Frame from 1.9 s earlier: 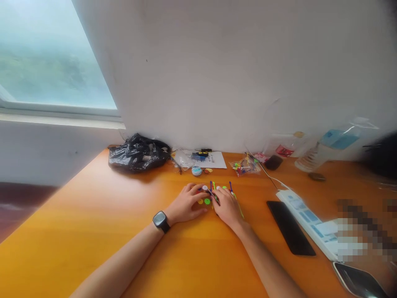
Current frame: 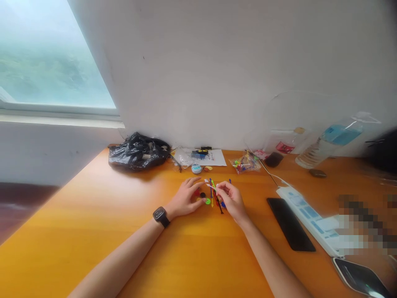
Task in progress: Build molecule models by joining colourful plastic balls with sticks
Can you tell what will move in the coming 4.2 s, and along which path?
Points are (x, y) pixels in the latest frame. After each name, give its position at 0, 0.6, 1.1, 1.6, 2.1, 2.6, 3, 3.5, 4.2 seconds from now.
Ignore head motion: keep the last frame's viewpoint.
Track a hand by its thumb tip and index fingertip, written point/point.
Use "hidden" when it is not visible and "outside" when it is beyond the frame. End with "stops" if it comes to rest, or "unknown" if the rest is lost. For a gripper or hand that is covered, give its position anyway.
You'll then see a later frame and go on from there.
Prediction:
white plastic stick: (212, 186) (223, 180) (214, 181) (199, 193) (194, 203) (194, 206) (191, 200) (181, 186) (182, 201)
white plastic ball: hidden hidden (194, 197) (193, 194) (196, 199) (196, 202) (190, 196) (181, 183) (179, 196)
left hand: (206, 200)/(208, 185) (208, 183)/(206, 183) (200, 198)/(200, 195) (196, 197)/(196, 194) (198, 203)/(198, 198) (199, 206)/(198, 201) (194, 198)/(193, 196) (182, 185)/(182, 185) (186, 198)/(187, 195)
right hand: (216, 187)/(217, 191) (227, 183)/(225, 185) (219, 185)/(217, 182) (206, 194)/(206, 196) (201, 199)/(201, 201) (200, 203)/(198, 206) (200, 203)/(199, 194) outside (215, 195)/(212, 196)

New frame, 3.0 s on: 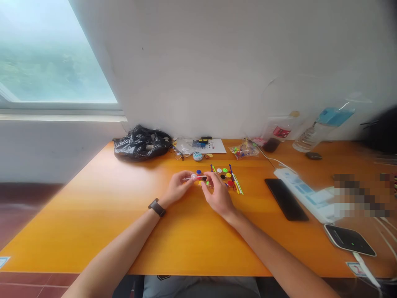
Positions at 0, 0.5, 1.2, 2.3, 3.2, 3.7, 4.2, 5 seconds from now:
white plastic stick: (195, 177) (184, 168) (186, 179) (183, 174) stops
white plastic ball: (194, 177) (184, 168) (183, 178) hidden hidden (182, 179) (182, 179) hidden
yellow plastic stick: (214, 183) (214, 183) (214, 183) (215, 182) (203, 179) (202, 184) (201, 185) (200, 182)
left hand: (197, 178)/(196, 178) (186, 169)/(185, 170) (190, 180)/(191, 177) (199, 186)/(201, 183) (204, 186)/(203, 180) (203, 186)/(203, 181) (202, 187)/(203, 185) (200, 182)/(201, 179)
right hand: (203, 182)/(201, 175) (162, 293)/(154, 294) (217, 178)/(213, 179) (215, 174)/(214, 176) (208, 180)/(207, 181) (204, 185)/(203, 185) (205, 186)/(203, 187) (209, 179)/(207, 171)

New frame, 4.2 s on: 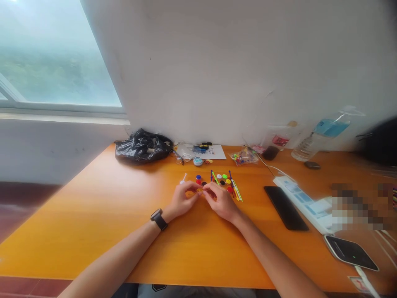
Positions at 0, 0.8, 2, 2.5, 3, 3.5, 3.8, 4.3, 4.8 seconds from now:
yellow plastic stick: (201, 190) (200, 187) (178, 173) (182, 172) (182, 174) (188, 178) (187, 175) (198, 191) (178, 173)
yellow plastic ball: (199, 190) (200, 187) hidden hidden hidden (187, 178) (191, 182) (198, 191) (184, 181)
left hand: (202, 193)/(203, 190) (200, 187)/(201, 184) (179, 170)/(178, 170) (180, 173)/(182, 174) (181, 174)/(184, 176) (187, 176)/(190, 177) (187, 175)/(190, 176) (196, 185)/(197, 189) (175, 173)/(175, 178)
right hand: (205, 192)/(203, 193) (209, 184)/(207, 177) (216, 179)/(216, 198) (210, 183)/(212, 200) (207, 186)/(209, 200) (205, 189)/(205, 199) (204, 189)/(202, 193) (207, 191)/(202, 192) (213, 187)/(218, 207)

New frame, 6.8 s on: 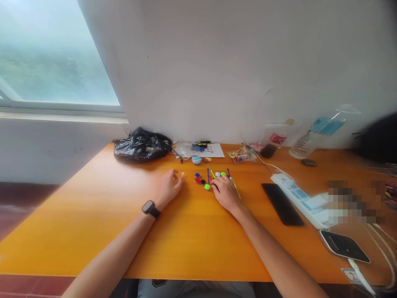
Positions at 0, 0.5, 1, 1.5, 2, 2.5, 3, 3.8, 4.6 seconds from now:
red plastic ball: (197, 180) (197, 180) (197, 182) (197, 185) (196, 187) (199, 189) (201, 191) stops
left hand: (182, 176)/(180, 175) (195, 187)/(200, 178) (197, 196)/(209, 183) (197, 193)/(205, 188) (201, 192)/(202, 189) (205, 192)/(205, 189) stops
right hand: (214, 184)/(211, 187) (215, 182)/(212, 184) (216, 173)/(216, 175) unknown

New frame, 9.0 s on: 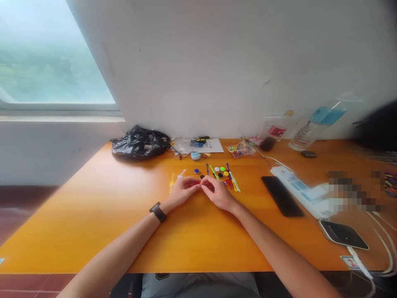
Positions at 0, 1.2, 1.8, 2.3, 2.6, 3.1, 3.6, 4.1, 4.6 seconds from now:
left hand: (204, 185)/(205, 184) (203, 184)/(203, 186) (199, 184)/(200, 183) (200, 180)/(198, 187) (199, 184)/(197, 182) (199, 182)/(198, 181) (200, 184)/(199, 182) (203, 186)/(201, 186) (203, 185)/(205, 182)
right hand: (202, 186)/(202, 188) (202, 185)/(202, 187) (203, 181)/(201, 178) (201, 183)/(200, 188) (202, 182)/(200, 186) (207, 176)/(209, 193) (202, 181)/(199, 182) (202, 181)/(202, 184) (202, 181)/(202, 183)

